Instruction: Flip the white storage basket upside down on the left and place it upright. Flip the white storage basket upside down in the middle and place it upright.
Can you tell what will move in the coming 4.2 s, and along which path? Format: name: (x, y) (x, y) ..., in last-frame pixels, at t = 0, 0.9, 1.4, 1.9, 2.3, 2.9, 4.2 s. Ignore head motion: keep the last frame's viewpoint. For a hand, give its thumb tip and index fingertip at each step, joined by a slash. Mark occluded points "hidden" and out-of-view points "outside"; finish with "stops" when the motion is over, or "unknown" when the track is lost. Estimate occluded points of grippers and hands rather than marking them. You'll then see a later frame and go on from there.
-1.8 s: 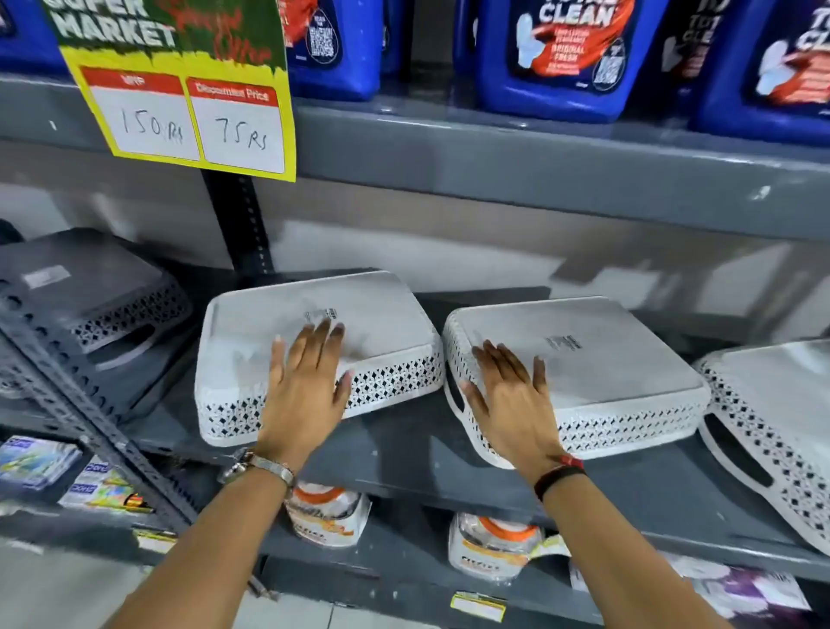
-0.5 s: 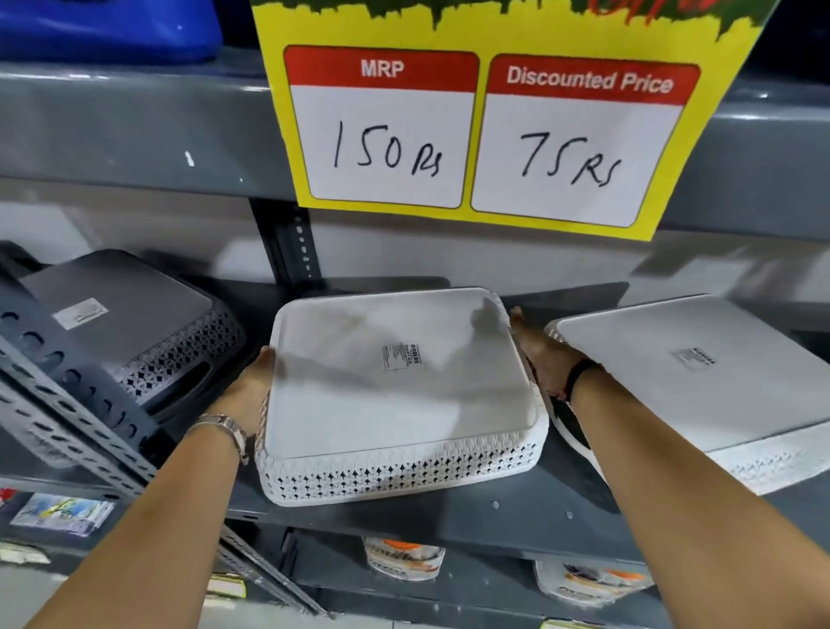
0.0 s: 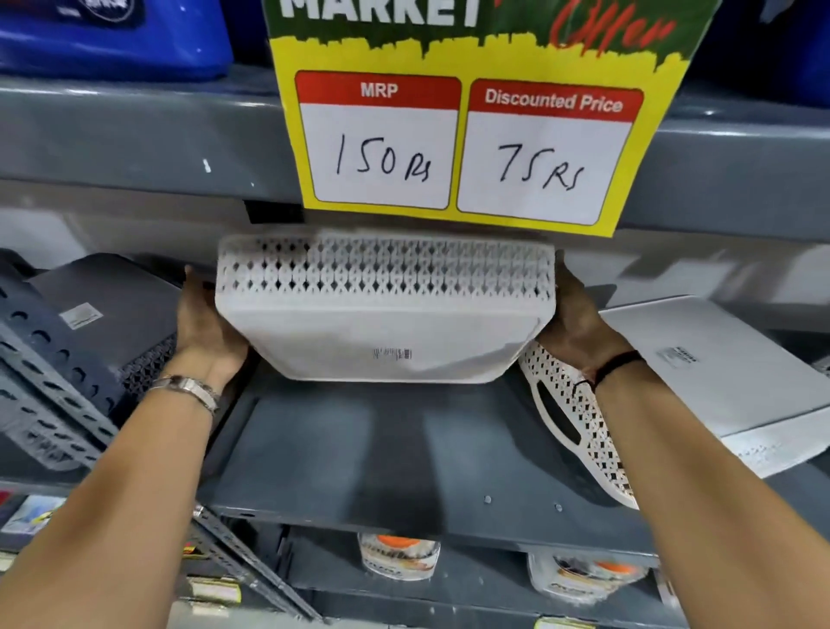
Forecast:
white perforated storage basket: (386, 309) (389, 376) (384, 394) (361, 375) stops
white perforated storage basket: (685, 386) (685, 386) (685, 386) (685, 386) (674, 392) (664, 396) (691, 409)
left hand: (217, 261)/(259, 249) (258, 373)/(261, 358) (228, 406)/(239, 370) (427, 332)/(397, 297) (579, 347)/(543, 332) (577, 349)/(574, 379) (583, 352)/(607, 361)
right hand: (552, 251)/(498, 258) (522, 412)/(528, 346) (529, 437)/(533, 362) (610, 331)/(624, 301) (775, 326)/(767, 317) (770, 311)/(742, 348) (818, 402)/outside

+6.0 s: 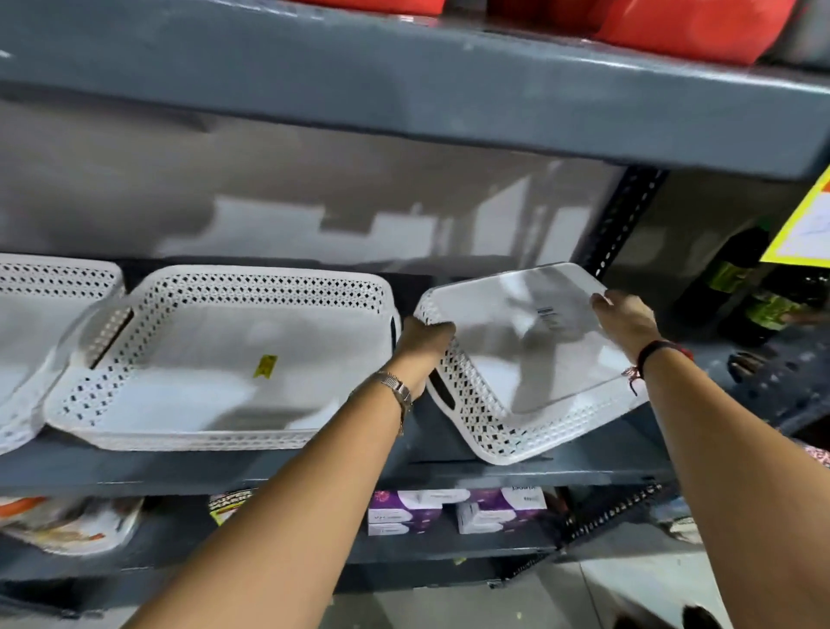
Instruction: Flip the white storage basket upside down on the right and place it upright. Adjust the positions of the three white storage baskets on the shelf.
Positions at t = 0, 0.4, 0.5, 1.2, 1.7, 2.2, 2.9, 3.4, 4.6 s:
white perforated storage basket: (240, 361) (240, 361) (240, 361) (240, 361) (240, 361) (240, 361) (240, 361) (258, 359) (265, 360)
white perforated storage basket: (532, 357) (532, 359) (536, 362) (561, 272) (543, 352) (542, 367) stops
right hand: (593, 294)/(595, 301) (602, 295)/(613, 308) (620, 290)/(629, 308) (714, 253)/(689, 246) (647, 336)/(643, 336) (647, 361)/(645, 359) (481, 288)/(482, 299) (372, 342)/(414, 325) (392, 372)/(392, 364)

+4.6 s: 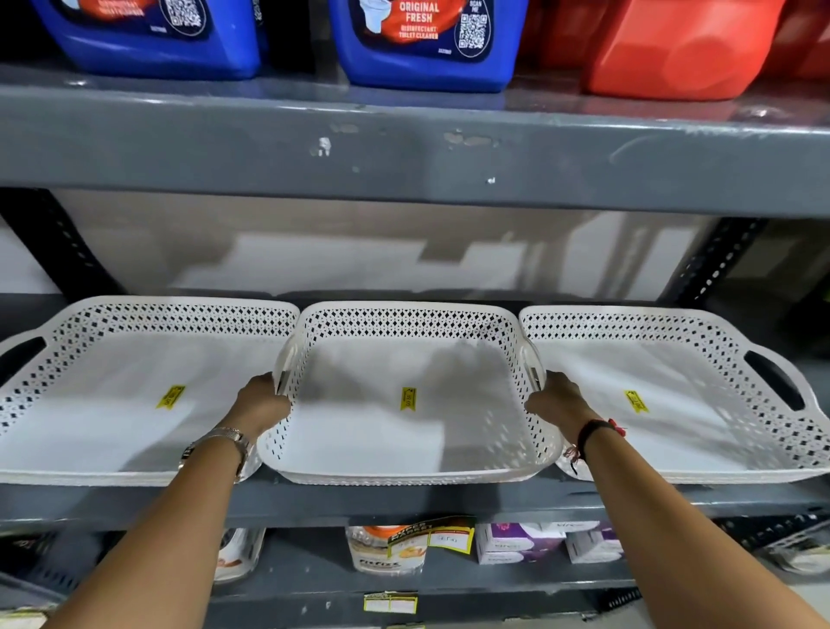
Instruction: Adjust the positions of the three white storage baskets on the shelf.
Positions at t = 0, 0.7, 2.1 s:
white perforated storage basket: (409, 393) (403, 367) (403, 410)
left hand: (278, 411)/(283, 393) (283, 380)/(285, 370) (288, 411)/(258, 373)
right hand: (532, 402)/(530, 394) (518, 376)/(516, 369) (521, 410)/(548, 382)

